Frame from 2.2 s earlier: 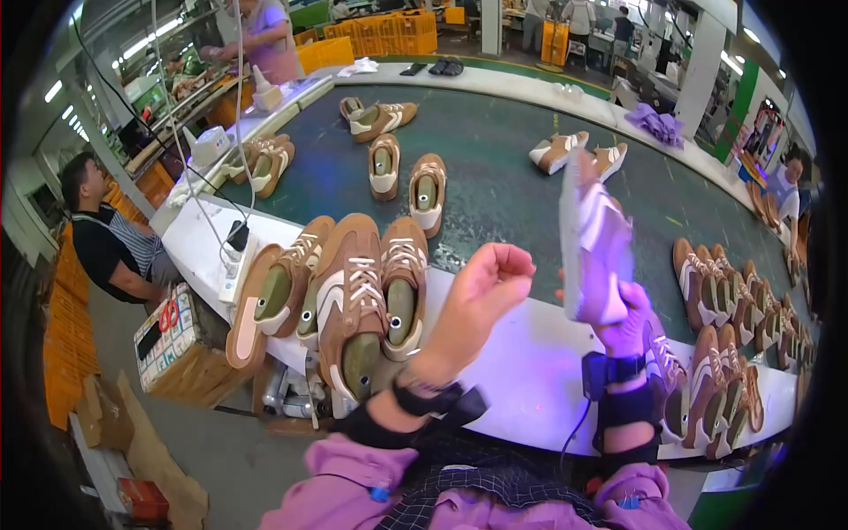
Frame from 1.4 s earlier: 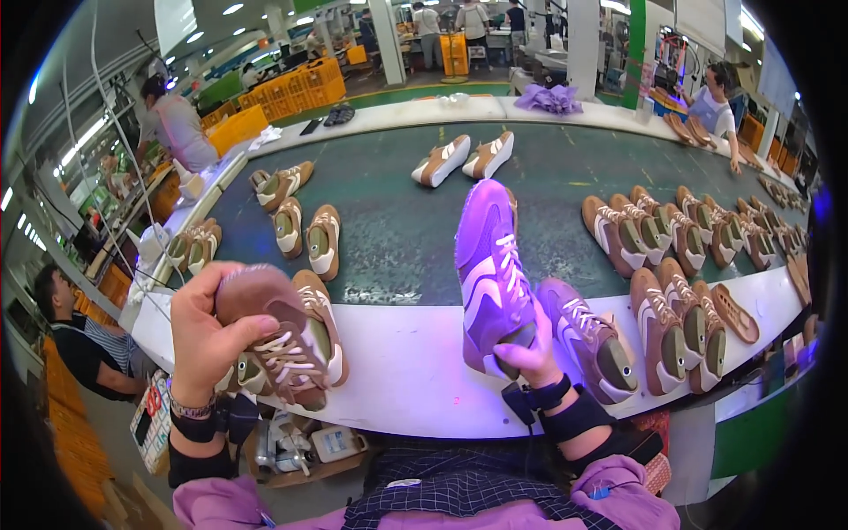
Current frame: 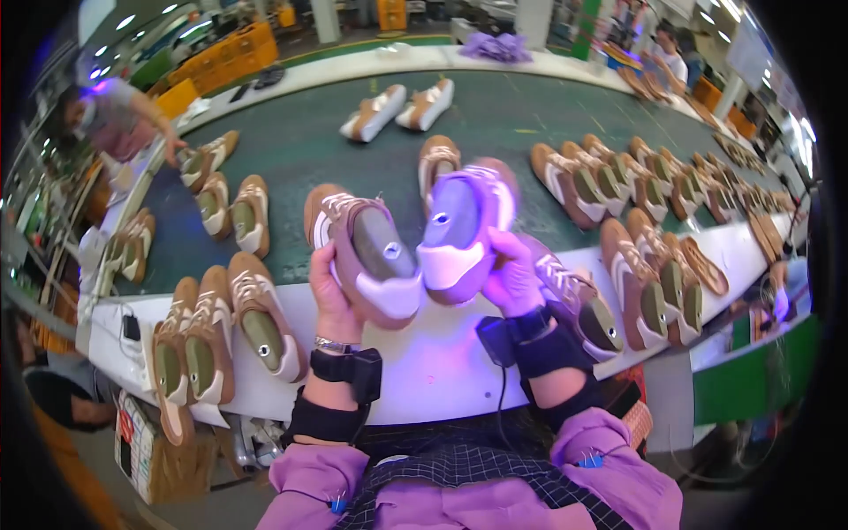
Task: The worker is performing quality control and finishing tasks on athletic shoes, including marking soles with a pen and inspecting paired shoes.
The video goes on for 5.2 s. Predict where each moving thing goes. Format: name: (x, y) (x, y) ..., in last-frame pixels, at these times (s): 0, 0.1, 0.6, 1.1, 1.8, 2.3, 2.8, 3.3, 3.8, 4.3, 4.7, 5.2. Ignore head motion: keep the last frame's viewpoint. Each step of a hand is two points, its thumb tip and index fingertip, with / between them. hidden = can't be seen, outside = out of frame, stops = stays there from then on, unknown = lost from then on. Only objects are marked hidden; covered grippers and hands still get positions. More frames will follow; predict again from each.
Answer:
brown sneaker with white stripes: (466, 232) (472, 224) (476, 222) (476, 224) (481, 225) (486, 225) (448, 253) (461, 335) (501, 304) (489, 286) (470, 318) (492, 361)
brown sneaker with white stripes: (363, 254) (336, 246) (336, 242) (337, 245) (336, 247) (330, 248) (341, 299) (326, 372) stops
thin translucent marking pen: hidden hidden hidden hidden hidden hidden hidden hidden (561, 315) (554, 306) (581, 269) (626, 305)
left hand: (322, 245)/(350, 226) (307, 243)/(327, 221) (310, 247)/(327, 228) (310, 248)/(328, 231) (311, 253)/(327, 234) (308, 253)/(323, 234) (307, 286)/(333, 265) (464, 387)/(433, 285) (498, 348)/(501, 229) (496, 333)/(489, 215) (485, 359)/(456, 280) (479, 390)/(495, 333)
right hand: (481, 235)/(458, 222) (487, 227)/(472, 212) (485, 227)/(480, 210) (485, 227)/(478, 211) (488, 230)/(481, 212) (483, 237)/(488, 213) (475, 240)/(446, 226) (506, 308)/(451, 298) (514, 357)/(540, 264) (509, 331)/(523, 250) (565, 261)/(540, 230) (594, 303)/(570, 306)

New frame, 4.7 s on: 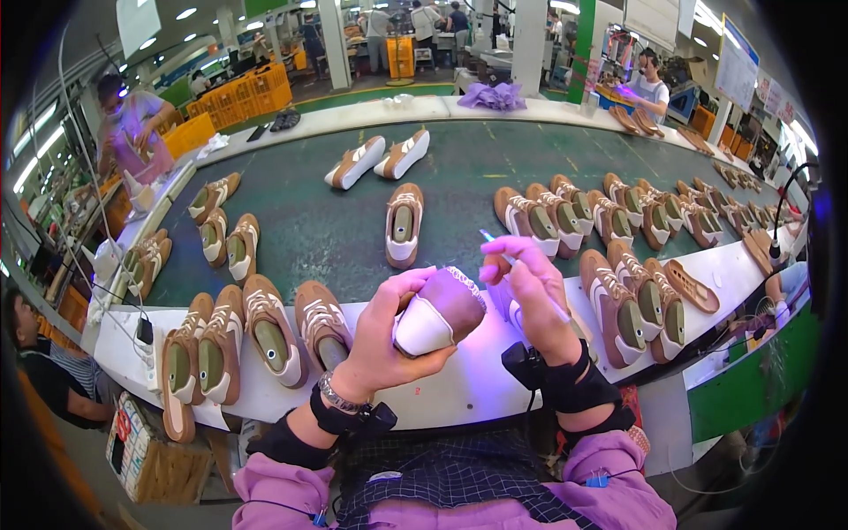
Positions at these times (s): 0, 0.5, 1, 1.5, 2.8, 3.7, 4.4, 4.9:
brown sneaker with white stripes: (437, 313) (455, 349) (461, 364) (463, 358) (475, 324) hidden (487, 307) (491, 297)
thin translucent marking pen: (525, 276) (550, 293) (546, 276) (548, 271) (568, 248) (566, 214) (578, 234) (584, 233)
left hand: (451, 349)/(426, 281) (447, 378)/(454, 322) (451, 395)/(463, 345) (453, 388)/(464, 336) (464, 351)/(477, 292) unknown
right hand: (509, 268)/(492, 247) (521, 290)/(504, 295) (497, 308)/(492, 311) (499, 304)/(495, 305) (519, 269)/(514, 275) (523, 235)/(518, 246) (533, 248)/(526, 255) (539, 244)/(533, 248)

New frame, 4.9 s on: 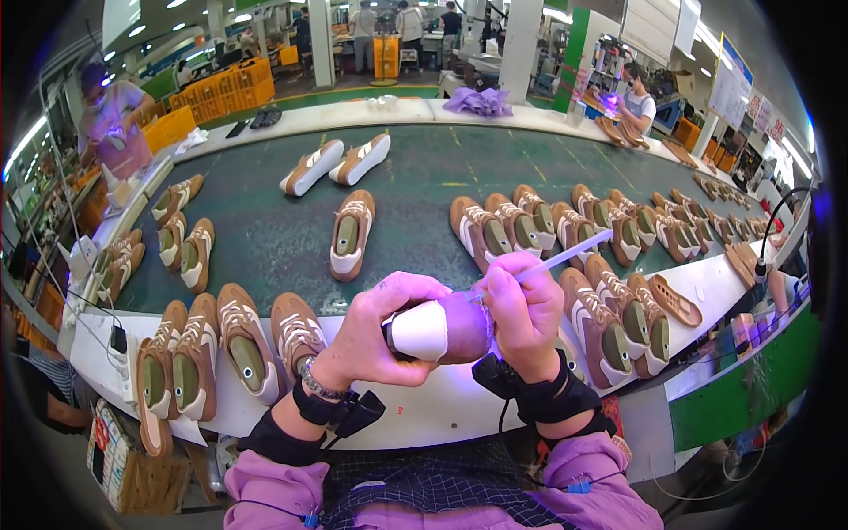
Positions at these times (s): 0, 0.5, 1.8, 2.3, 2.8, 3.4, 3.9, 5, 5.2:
brown sneaker with white stripes: (440, 329) (445, 318) (450, 285) (463, 288) (476, 291) (498, 294) (545, 387) (514, 335) (545, 302)
brown sneaker with white stripes: (298, 337) (298, 337) (298, 337) (298, 337) (298, 337) (298, 337) (298, 337) (420, 359) (388, 325)
thin translucent marking pen: (543, 266) (553, 273) (557, 284) (565, 301) (579, 270) (591, 277) hidden hidden hidden
left hand: (432, 355)/(442, 298) (435, 352)/(445, 288) (441, 322)/(444, 258) unknown
right hand: (492, 277)/(486, 280) (498, 281)/(494, 286) (496, 276)/(501, 274) (503, 288)/(507, 287) (542, 273)/(532, 277) (545, 279)/(540, 285) (547, 340)/(500, 343) (529, 319)/(498, 316) (560, 285)/(532, 270)

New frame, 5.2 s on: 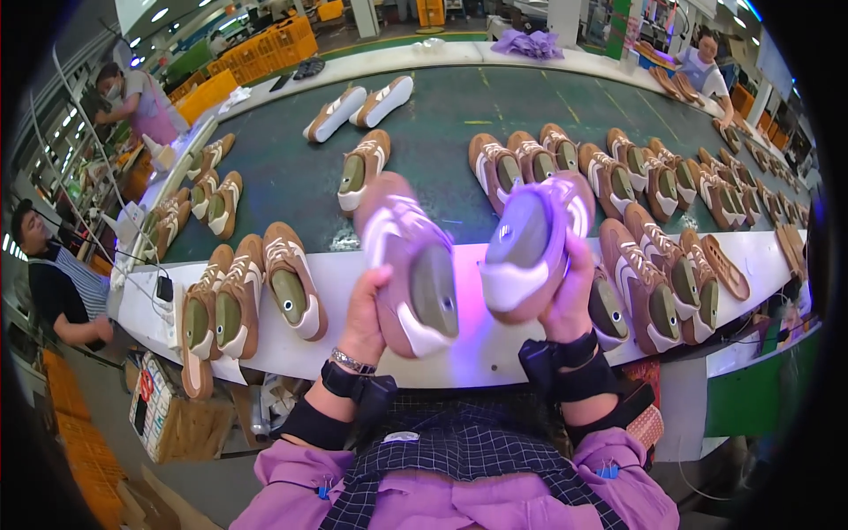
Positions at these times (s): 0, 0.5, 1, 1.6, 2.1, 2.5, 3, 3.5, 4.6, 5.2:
brown sneaker with white stripes: (537, 248) (526, 225) (532, 226) (542, 227) (557, 237) (514, 275) (437, 115) (444, 110) stops
brown sneaker with white stripes: (404, 265) (368, 245) (374, 237) (384, 237) (383, 247) (330, 192) (287, 183) stops
brown sneaker with white stripes: (363, 167) (363, 167) (363, 167) (363, 167) (363, 167) (363, 167) (359, 175) (367, 174) (455, 271) (454, 259)
brown sneaker with white stripes: (604, 307) (604, 307) (604, 307) (604, 307) (604, 307) (604, 307) (604, 307) (604, 307) (604, 307) (550, 302)
thin translucent marking pen: hidden hidden hidden hidden hidden hidden hidden (486, 181) (651, 296) (602, 318)
left hand: (387, 269)/(408, 254) (345, 251)/(360, 232) (354, 243)/(368, 228) (366, 243)/(379, 227) (367, 252)/(377, 229) (299, 180)/(325, 171) (352, 172)/(343, 172) (362, 183)/(357, 178) (434, 294)/(475, 265) (439, 298)/(467, 263)
right hand: (567, 232)/(539, 213) (553, 224)/(534, 203) (559, 229)/(539, 208) (565, 233)/(546, 210) (566, 245)/(557, 223) (548, 247)/(508, 240) (460, 107)/(438, 106) (464, 182)/(457, 187) (619, 272)/(619, 254) (572, 328)/(585, 295)

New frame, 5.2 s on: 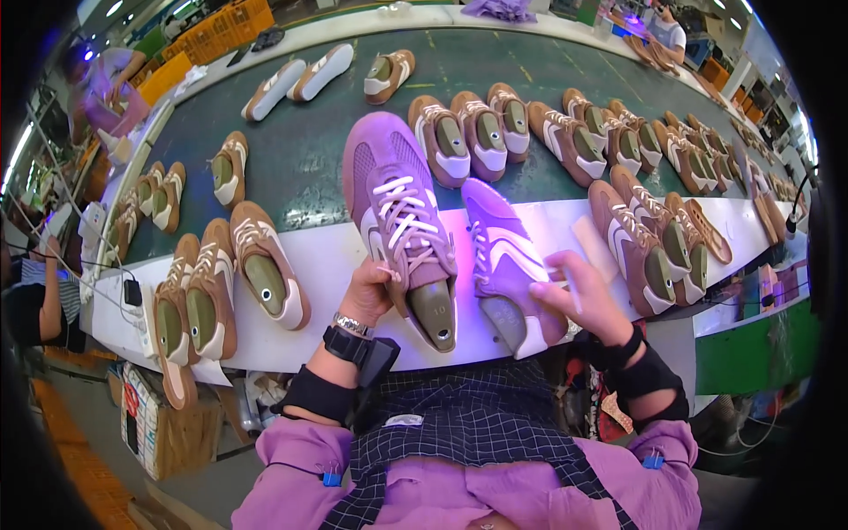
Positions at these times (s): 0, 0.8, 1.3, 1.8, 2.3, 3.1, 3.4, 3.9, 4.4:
brown sneaker with white stripes: (401, 228) (659, 266) (618, 280) (484, 260) (507, 244) (516, 227) (506, 210) (528, 184) (517, 171)
brown sneaker with white stripes: (510, 269) (595, 250) (606, 239) stops
brown sneaker with white stripes: (269, 265) (269, 265) (269, 265) (286, 255) (416, 285) (423, 300) (449, 319) (362, 203) (347, 215)
left hand: (385, 272)/(416, 231) (570, 227)/(583, 237) (438, 233)/(435, 215) (309, 283)/(282, 269) (444, 216)/(439, 210) (403, 156)/(388, 115) (409, 377)/(441, 319) (329, 212)/(367, 186) (329, 225)/(349, 205)
right hand: (536, 297)/(550, 259) (697, 295)/(659, 268) (656, 325)/(596, 294) (519, 250)/(477, 256) (530, 252)/(500, 244) (542, 279)/(496, 233) (527, 285)/(490, 243) (552, 189)/(523, 168) (541, 171)/(520, 151)

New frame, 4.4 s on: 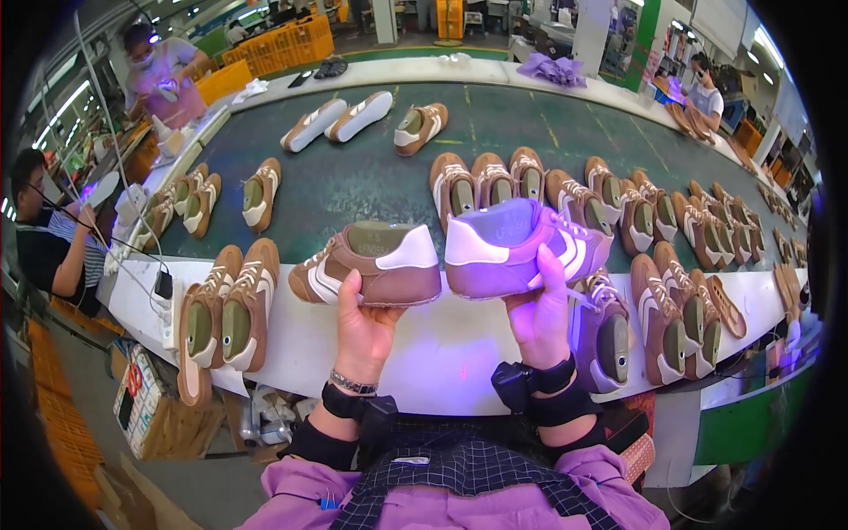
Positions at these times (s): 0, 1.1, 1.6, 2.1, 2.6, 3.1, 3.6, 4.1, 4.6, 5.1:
brown sneaker with white stripes: (523, 249) (516, 253) (524, 260) (509, 277) (498, 346) (549, 288) (537, 288) (503, 315) (511, 331) (523, 344)
brown sneaker with white stripes: (368, 265) (368, 259) (352, 268) (371, 283) (415, 296) stops
thin translucent marking pen: hidden hidden hidden hidden hidden (603, 348) (597, 353) (603, 318) (635, 288) (644, 277)
left hand: (351, 271)/(373, 254) (356, 267)/(376, 253) (357, 275)/(370, 257) (341, 284)/(366, 266) (477, 380)/(466, 280) (525, 337)/(556, 231) (519, 331)/(552, 223) (510, 365)/(514, 259) (509, 367)/(526, 303) (512, 379)/(537, 316)
right hand: (547, 250)/(533, 227) (534, 255)/(520, 238) (530, 266)/(528, 247) (540, 266)/(521, 246) (537, 315)/(485, 310) (557, 336)/(593, 295) (539, 340)/(576, 288) (580, 318)/(558, 244) (607, 285)/(591, 277) (606, 294)/(594, 297)

